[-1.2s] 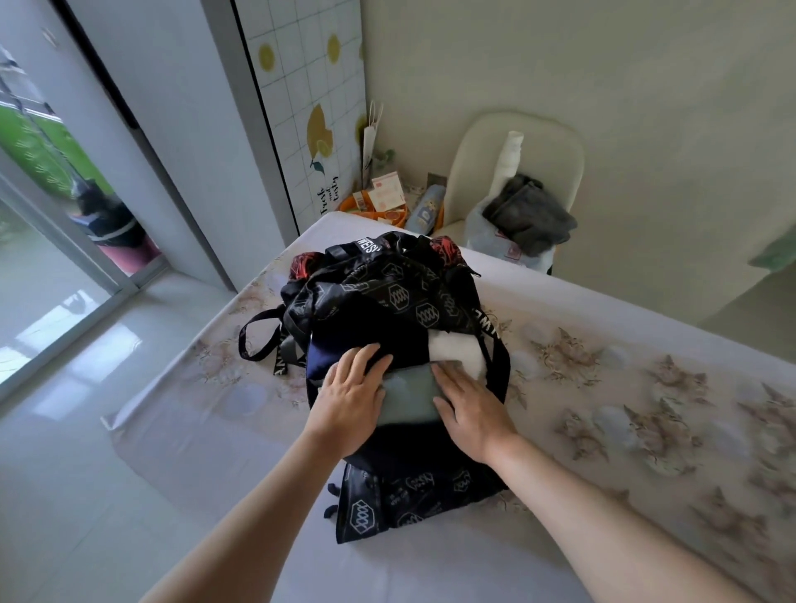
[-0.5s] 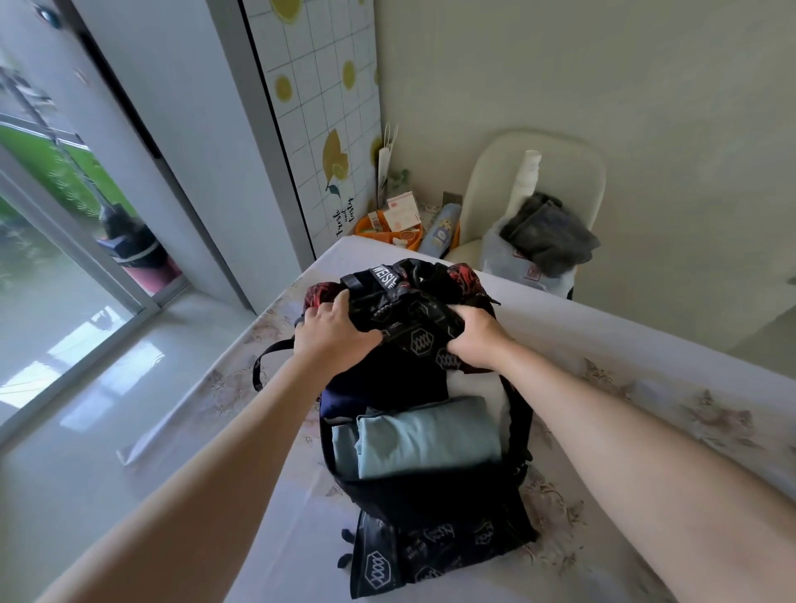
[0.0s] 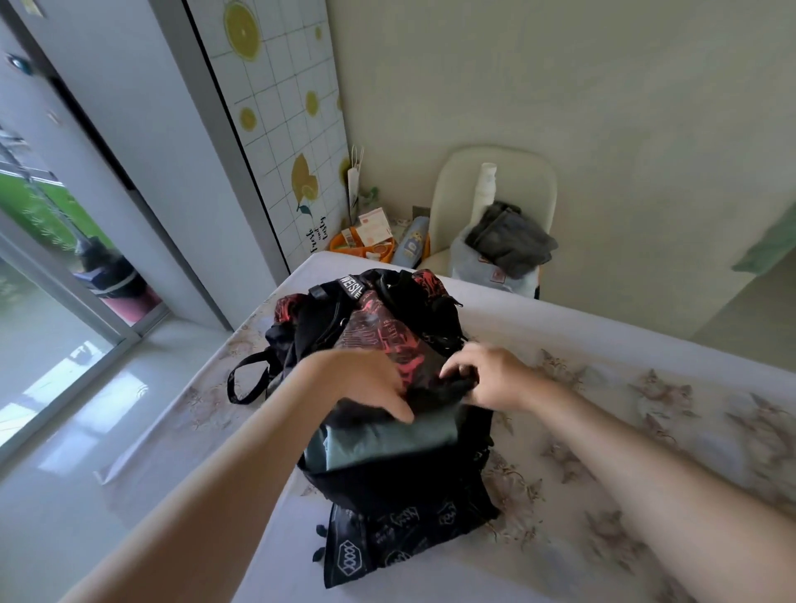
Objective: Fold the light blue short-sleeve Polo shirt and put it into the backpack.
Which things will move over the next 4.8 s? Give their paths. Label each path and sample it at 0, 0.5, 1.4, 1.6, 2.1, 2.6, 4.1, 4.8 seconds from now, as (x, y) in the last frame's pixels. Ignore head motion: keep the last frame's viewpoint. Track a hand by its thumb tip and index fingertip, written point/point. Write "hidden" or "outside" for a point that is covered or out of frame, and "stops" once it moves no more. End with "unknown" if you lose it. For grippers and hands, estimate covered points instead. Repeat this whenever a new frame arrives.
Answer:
black and red backpack: (379, 379) (375, 387) (366, 384) (367, 388) (377, 390) (370, 392) (395, 392) (404, 395)
left hand: (412, 415)/(391, 402) (436, 362)/(437, 339) (453, 373)/(454, 347) (467, 376)/(469, 359) (473, 440)/(482, 462) (456, 464)/(464, 480) (255, 437)/(253, 450) (277, 375)/(283, 353)
right hand: (460, 391)/(441, 378) (477, 355)/(462, 340) (476, 409)/(489, 425) (477, 433)/(503, 451) (487, 464)/(504, 476) (484, 419)/(463, 420) (283, 472)/(287, 461) (307, 426)/(307, 427)

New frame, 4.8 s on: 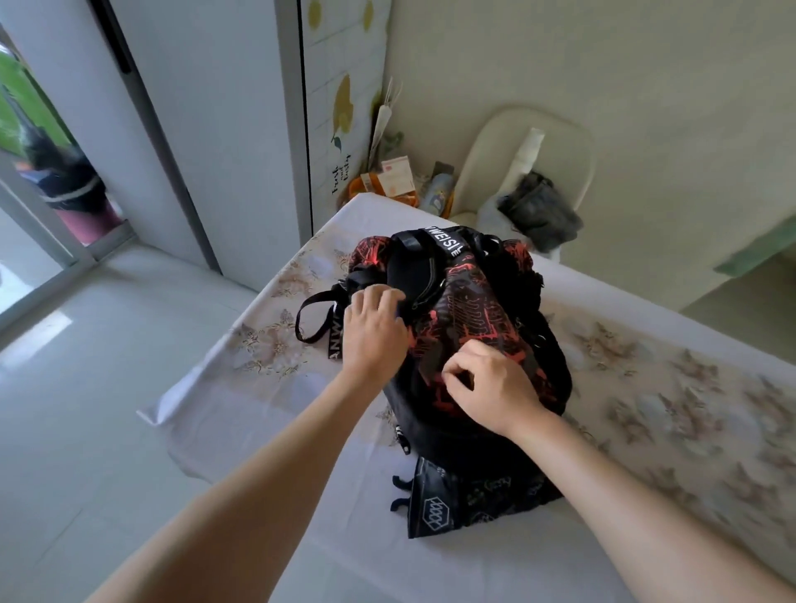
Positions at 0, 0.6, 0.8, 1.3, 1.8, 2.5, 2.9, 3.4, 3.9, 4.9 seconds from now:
black and red backpack: (460, 354) (436, 342) (436, 342) (436, 342) hidden hidden hidden hidden hidden hidden
left hand: (394, 320)/(397, 298) (492, 379)/(482, 332) (612, 395)/(604, 365) outside outside outside outside outside outside outside
right hand: (446, 377)/(445, 378) (525, 401)/(533, 365) (634, 439)/(627, 399) outside outside outside outside outside outside outside

